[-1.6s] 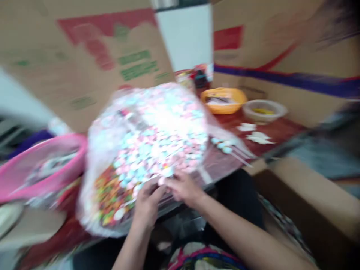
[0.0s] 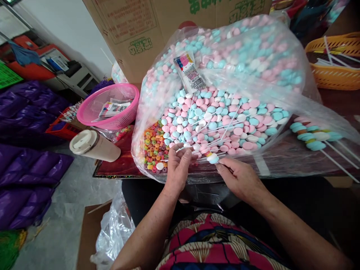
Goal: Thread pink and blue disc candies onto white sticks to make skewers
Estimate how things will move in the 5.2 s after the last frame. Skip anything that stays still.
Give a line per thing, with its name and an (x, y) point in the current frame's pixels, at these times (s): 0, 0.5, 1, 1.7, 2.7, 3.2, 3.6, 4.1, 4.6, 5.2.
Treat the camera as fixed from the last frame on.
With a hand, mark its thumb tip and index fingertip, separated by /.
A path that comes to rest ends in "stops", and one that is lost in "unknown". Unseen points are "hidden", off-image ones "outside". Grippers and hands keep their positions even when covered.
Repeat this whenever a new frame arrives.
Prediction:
white stick skewer with candies: (213, 158) (207, 165) (214, 165) (222, 161) (189, 170) (188, 168) (189, 169) (200, 162) (195, 168) (195, 168)
pink disc candy: hidden (201, 159) (206, 159) (214, 154) (180, 166) (180, 164) (181, 164) (192, 156) (187, 165) (187, 163)
small red ring candy: hidden hidden hidden hidden (167, 162) (172, 162) (173, 162) (187, 153) (182, 162) (183, 161)
left hand: (193, 152)/(188, 144) (203, 153)/(207, 155) (183, 161)/(184, 162) (176, 151)/(180, 148) (167, 162)/(166, 158) (170, 164)/(170, 155) (170, 163)/(170, 152) (152, 152)/(149, 145) (162, 157)/(163, 153) (160, 155)/(163, 154)
right hand: (214, 164)/(219, 176) (212, 170)/(213, 178) (218, 172)/(224, 181) (227, 170)/(231, 180) (196, 177)/(195, 182) (199, 175)/(197, 176) (201, 176)/(198, 173) (204, 170)/(206, 175) (203, 174)/(204, 180) (203, 175)/(205, 182)

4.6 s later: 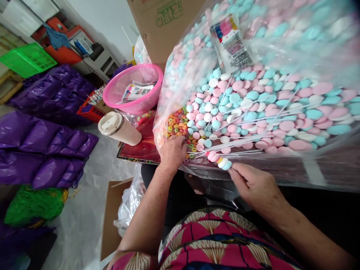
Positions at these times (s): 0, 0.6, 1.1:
left hand: (183, 145)/(185, 141) (182, 143)/(184, 142) (202, 149)/(200, 149)

